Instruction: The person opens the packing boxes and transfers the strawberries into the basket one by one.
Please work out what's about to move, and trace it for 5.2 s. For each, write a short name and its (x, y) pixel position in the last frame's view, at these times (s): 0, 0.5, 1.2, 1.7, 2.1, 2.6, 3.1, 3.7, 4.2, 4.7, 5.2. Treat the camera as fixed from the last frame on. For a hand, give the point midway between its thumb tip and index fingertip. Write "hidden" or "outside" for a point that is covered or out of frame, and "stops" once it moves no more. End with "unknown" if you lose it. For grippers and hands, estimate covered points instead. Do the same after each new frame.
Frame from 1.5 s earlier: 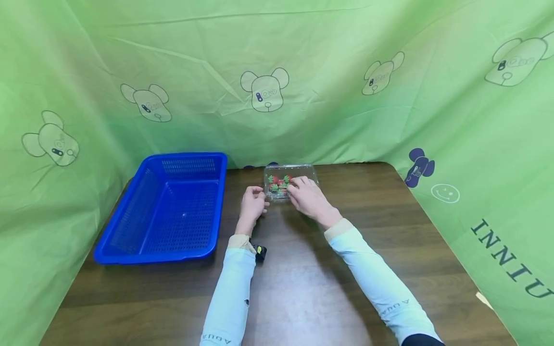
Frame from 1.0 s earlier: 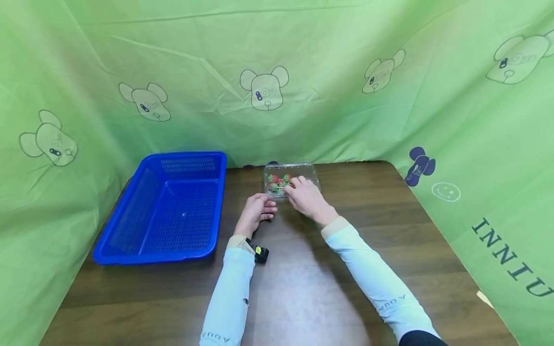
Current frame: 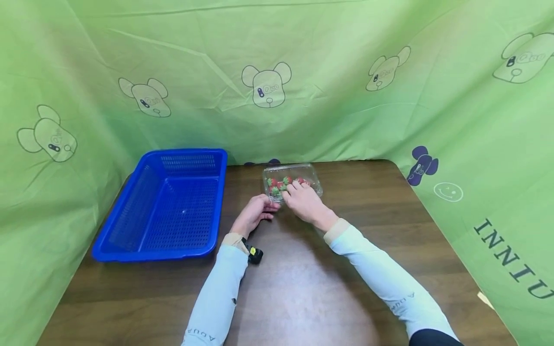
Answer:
left hand: (277, 204) (274, 210) (279, 207) (278, 208) (280, 210) (282, 213) (281, 215) stops
right hand: (296, 197) (293, 205) (292, 206) (290, 205) (291, 203) (289, 185) (287, 164) (287, 145) (285, 147) (287, 177) (289, 196)

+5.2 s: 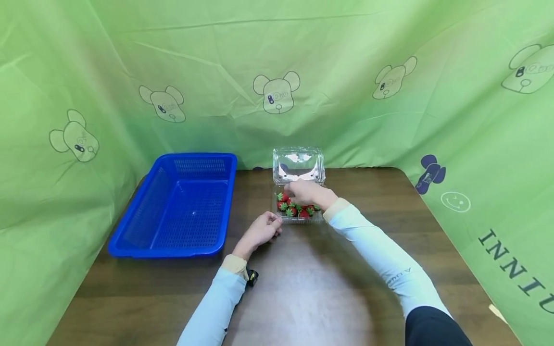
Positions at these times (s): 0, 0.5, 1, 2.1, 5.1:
left hand: (286, 222) (278, 227) (183, 197) (130, 214) unknown
right hand: (296, 200) (298, 209) (297, 210) (298, 213) (204, 208)

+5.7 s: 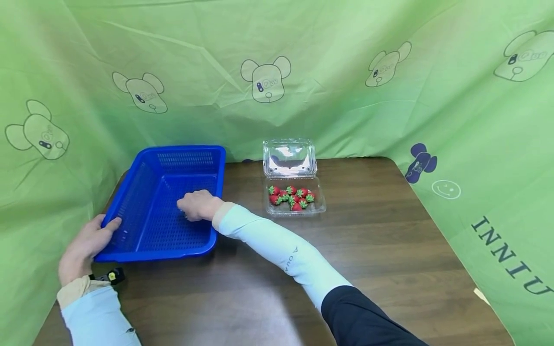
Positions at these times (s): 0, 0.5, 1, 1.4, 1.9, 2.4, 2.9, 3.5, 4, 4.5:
red strawberry with green top: (275, 200) (275, 200) (275, 200) (275, 200) (275, 200) (275, 200) (275, 200) (273, 198) (275, 195) (268, 176)
right hand: (188, 215) (178, 208) (185, 196) (212, 185) (248, 176) (274, 182) (282, 199) (281, 202) (283, 199) (270, 179)

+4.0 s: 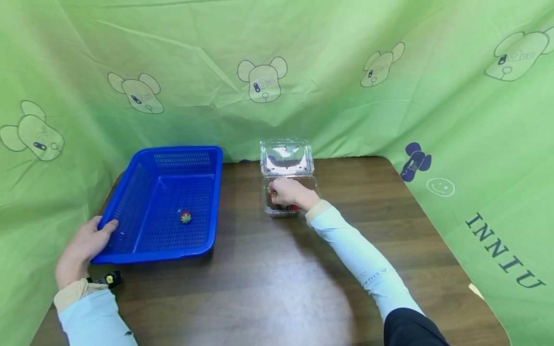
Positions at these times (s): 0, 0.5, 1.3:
red strawberry with green top: (273, 194) (265, 176) (211, 173)
right hand: (280, 198) (267, 179) (212, 175)

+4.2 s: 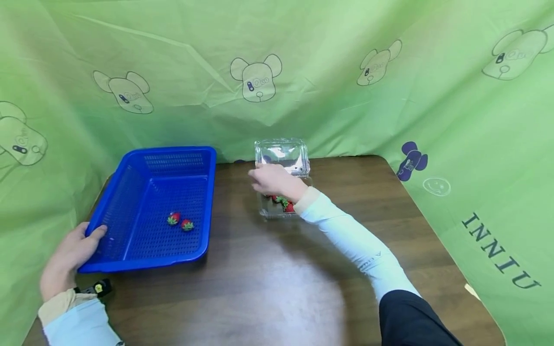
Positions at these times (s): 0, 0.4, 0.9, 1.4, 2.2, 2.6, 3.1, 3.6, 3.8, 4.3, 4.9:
red strawberry with green top: (267, 192) (267, 192) (265, 192) (257, 184) (240, 169) (205, 173) (182, 194) (183, 209) (187, 213) (199, 221) (199, 221)
right hand: (257, 183) (276, 196) (274, 196) (273, 193) (245, 172) (211, 176) (187, 195) (186, 209) (187, 210) (185, 207) (207, 182)

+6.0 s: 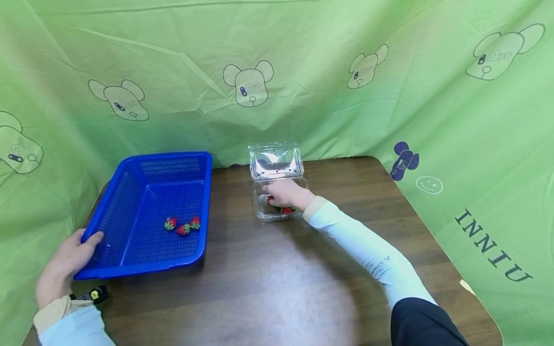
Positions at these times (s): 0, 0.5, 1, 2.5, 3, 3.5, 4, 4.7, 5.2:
red strawberry with green top: (271, 200) (265, 193) (259, 185) (175, 220) (182, 233) (188, 245) stops
right hand: (275, 200) (276, 200) (263, 188) (176, 223) (179, 236) (178, 228) (203, 195) (266, 181) (283, 204)

